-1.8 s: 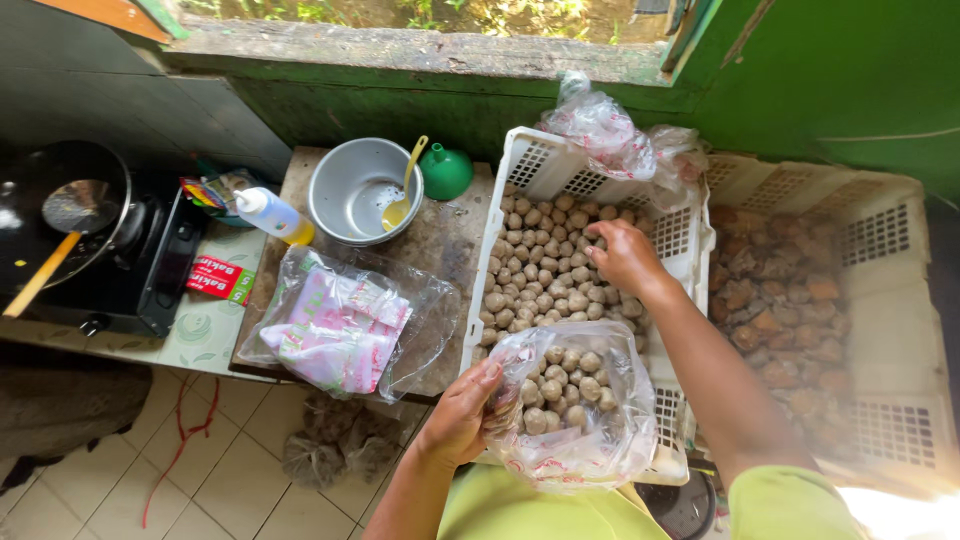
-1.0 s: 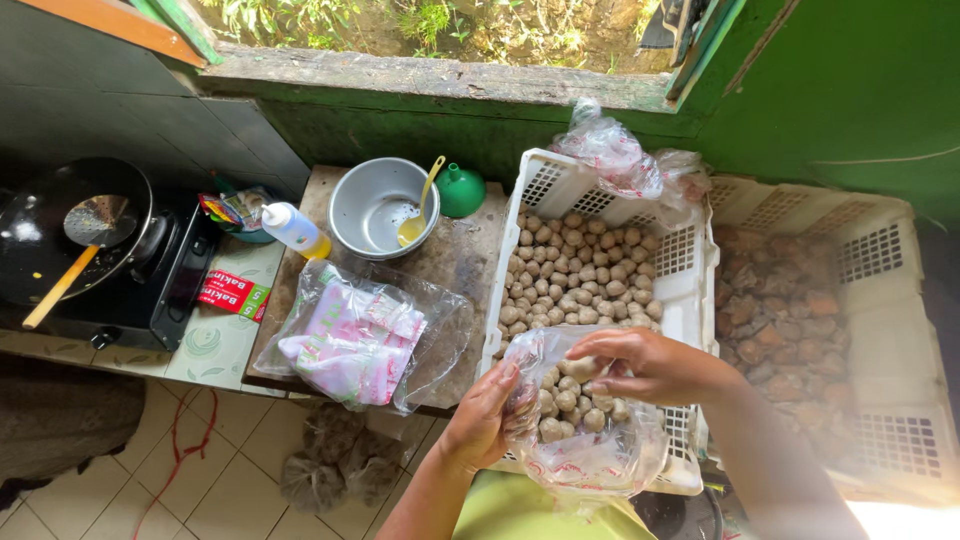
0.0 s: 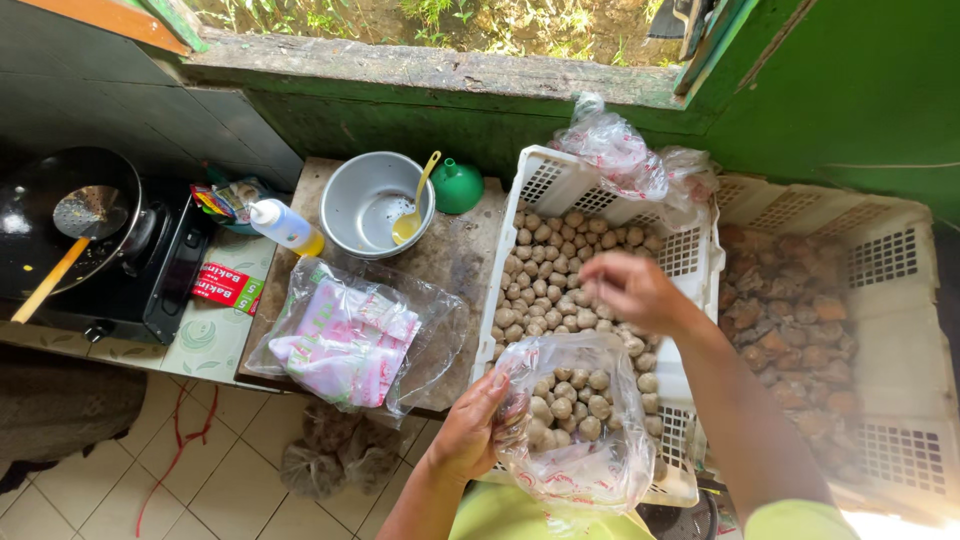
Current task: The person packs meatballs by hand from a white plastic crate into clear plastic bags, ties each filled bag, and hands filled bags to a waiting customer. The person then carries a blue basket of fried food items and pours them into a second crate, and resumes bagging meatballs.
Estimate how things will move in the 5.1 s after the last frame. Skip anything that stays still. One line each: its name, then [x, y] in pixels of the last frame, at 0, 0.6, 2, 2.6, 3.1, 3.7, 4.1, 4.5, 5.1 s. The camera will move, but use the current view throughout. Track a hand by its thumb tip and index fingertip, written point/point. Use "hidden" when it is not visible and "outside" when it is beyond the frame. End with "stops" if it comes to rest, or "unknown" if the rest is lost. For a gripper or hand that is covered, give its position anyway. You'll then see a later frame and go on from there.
clear plastic bag of meatballs: [574, 417] [575, 416] [579, 420] [580, 422] [588, 435] [579, 428] [581, 433] stops
left hand: [505, 376]/[528, 362] [499, 384]/[521, 367] [511, 384]/[534, 372] [515, 378]/[533, 370] [535, 412]/[554, 429] [529, 405]/[554, 407] [531, 414]/[555, 413] [534, 420]/[555, 427] [536, 421]/[554, 432]
right hand: [586, 299]/[577, 282] [576, 279]/[568, 260] [605, 285]/[603, 267] [642, 318]/[642, 301] [601, 284]/[595, 264] [641, 304]/[637, 291] [607, 290]/[598, 279] [608, 294]/[604, 277] [593, 301]/[566, 283]

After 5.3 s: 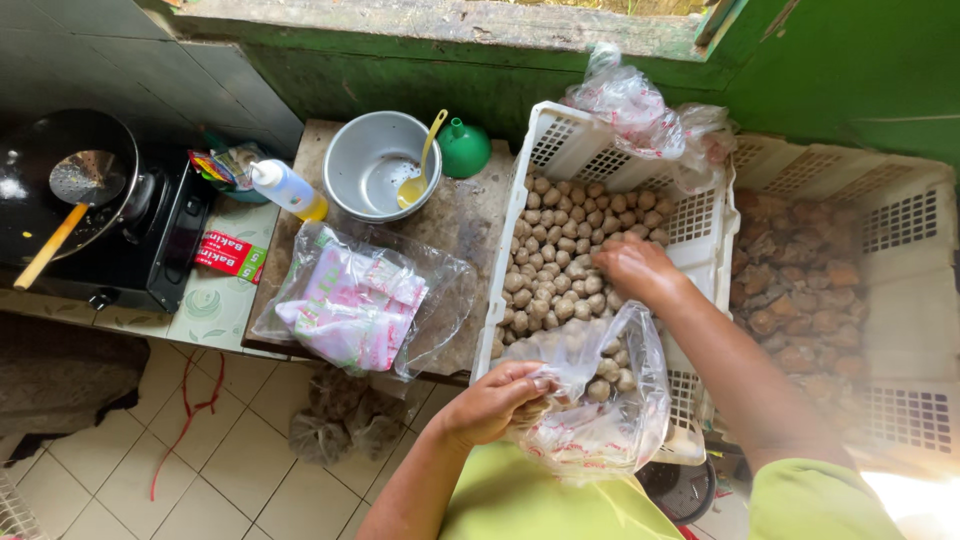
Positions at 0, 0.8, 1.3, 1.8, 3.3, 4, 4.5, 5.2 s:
left hand: [546, 382]/[562, 396] [552, 393]/[567, 404] [554, 386]/[575, 377] [552, 412]/[574, 415] [558, 403]/[576, 406] [553, 379]/[570, 370] [554, 413]/[563, 419] [553, 401]/[578, 397]
right hand: [617, 272]/[592, 262] [577, 272]/[567, 256] [630, 289]/[619, 280] [572, 286]/[560, 269] [581, 287]/[575, 274] [630, 297]/[626, 283] [558, 287]/[545, 276] [559, 280]/[562, 264]

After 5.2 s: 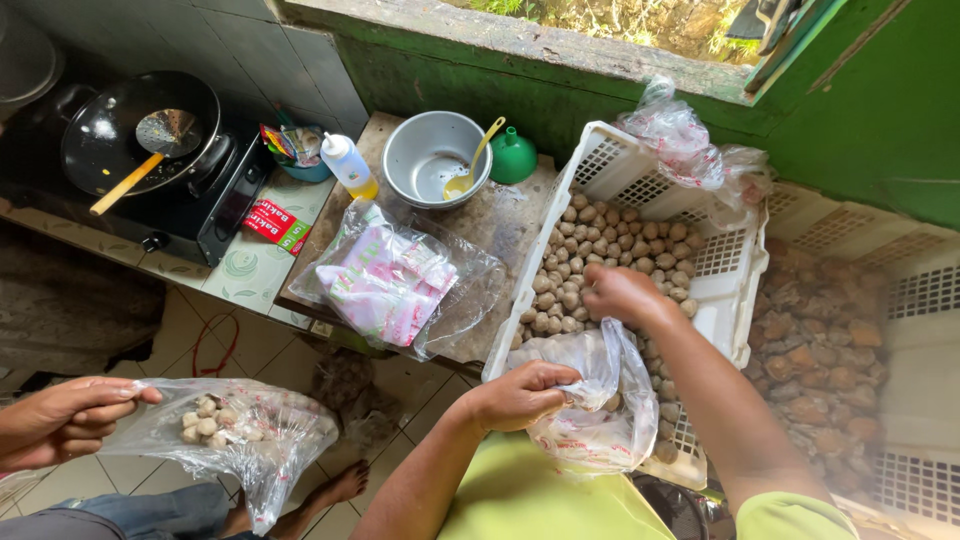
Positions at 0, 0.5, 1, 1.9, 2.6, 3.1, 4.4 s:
clear plastic bag of meatballs: [597, 402] [593, 401] [588, 395] [589, 401] [566, 372] [560, 335] [590, 388]
round meatball: hidden [955, 296] [735, 426] hidden hidden hidden hidden
left hand: [565, 403]/[590, 404] [571, 392]/[589, 396] [564, 375]/[581, 354] [585, 401]/[579, 397] [610, 379]/[623, 349] [590, 375]/[596, 368] [548, 368]/[557, 328]
right hand: [586, 294]/[590, 281] [875, 345]/[886, 305] [735, 450]/[749, 410] [551, 299]/[534, 268] [419, 342]/[391, 331] [138, 450]/[137, 425] [670, 439]/[652, 397]

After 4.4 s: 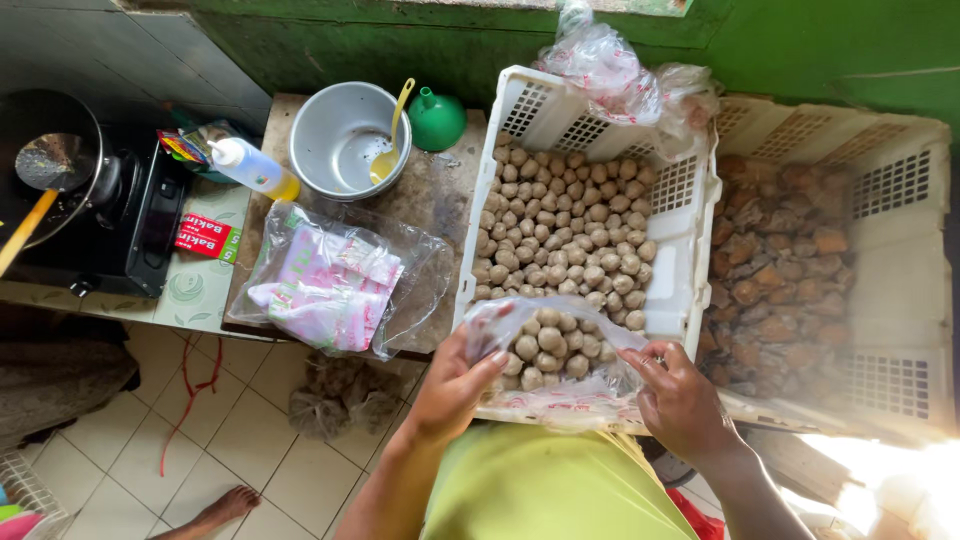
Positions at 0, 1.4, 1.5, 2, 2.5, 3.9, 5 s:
clear plastic bag of meatballs: [555, 360] [565, 359] [565, 359] [576, 347] [558, 363] [553, 355] [563, 352]
left hand: [503, 356]/[508, 310] [510, 337]/[527, 325] [508, 338]/[526, 324] [509, 333]/[527, 314] [509, 330]/[526, 312] [496, 335]/[511, 312] [521, 334]/[540, 326]
right hand: [645, 390]/[622, 352] [590, 309]/[582, 298] [619, 271]/[610, 261] [619, 246]/[623, 246] [553, 353]/[533, 334] [612, 400]/[587, 350] [594, 316]/[575, 305]

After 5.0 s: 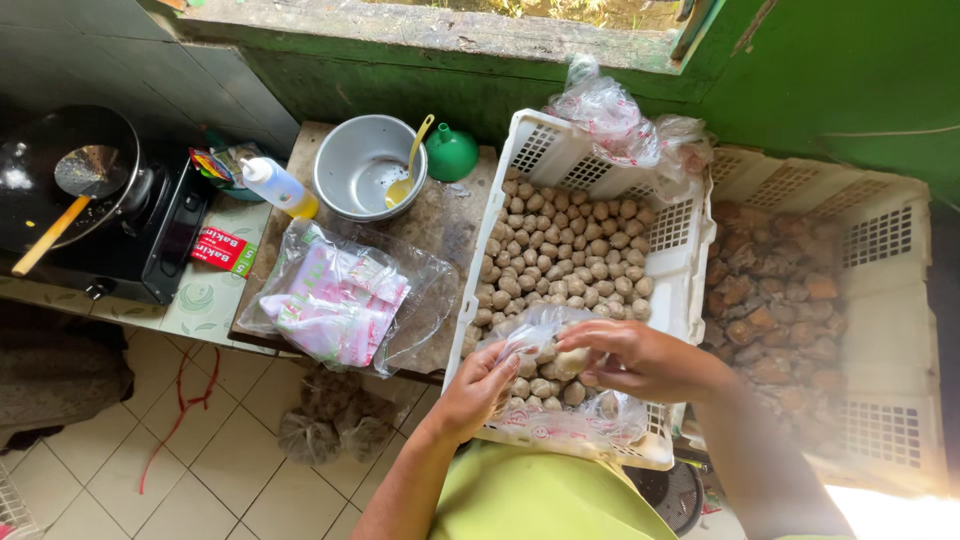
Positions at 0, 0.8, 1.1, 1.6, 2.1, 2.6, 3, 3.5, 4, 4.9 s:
left hand: [517, 361]/[537, 354] [513, 357]/[530, 350] [509, 359]/[529, 343] [510, 357]/[529, 340] [505, 356]/[524, 339] [509, 360]/[529, 345] [512, 362]/[533, 351] [501, 357]/[517, 341] [491, 360]/[508, 347] [499, 351]/[517, 339]
right hand: [589, 347]/[572, 336] [592, 328]/[575, 304] [598, 271]/[585, 259] [587, 335]/[574, 299] [608, 282]/[602, 275] [539, 288]/[535, 275] [510, 273]/[488, 260] [572, 321]/[563, 302] [613, 286]/[610, 273] [607, 253]/[604, 237]

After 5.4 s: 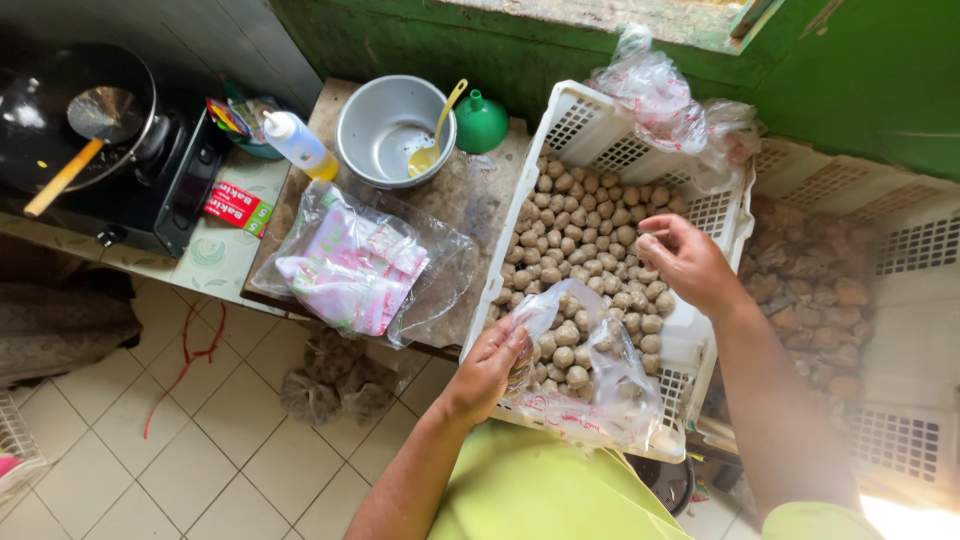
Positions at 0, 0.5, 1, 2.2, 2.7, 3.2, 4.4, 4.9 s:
clear plastic bag of meatballs: [579, 364] [569, 361] [556, 365] [564, 363] [506, 195] hidden hidden hidden
left hand: [526, 333]/[546, 320] [519, 339]/[539, 322] [503, 342]/[523, 329] [592, 305]/[609, 313] [431, 145]/[436, 165] unknown
right hand: [638, 245]/[634, 231] [553, 374]/[545, 356] [550, 374]/[541, 350] [607, 366]/[625, 333] outside outside outside outside

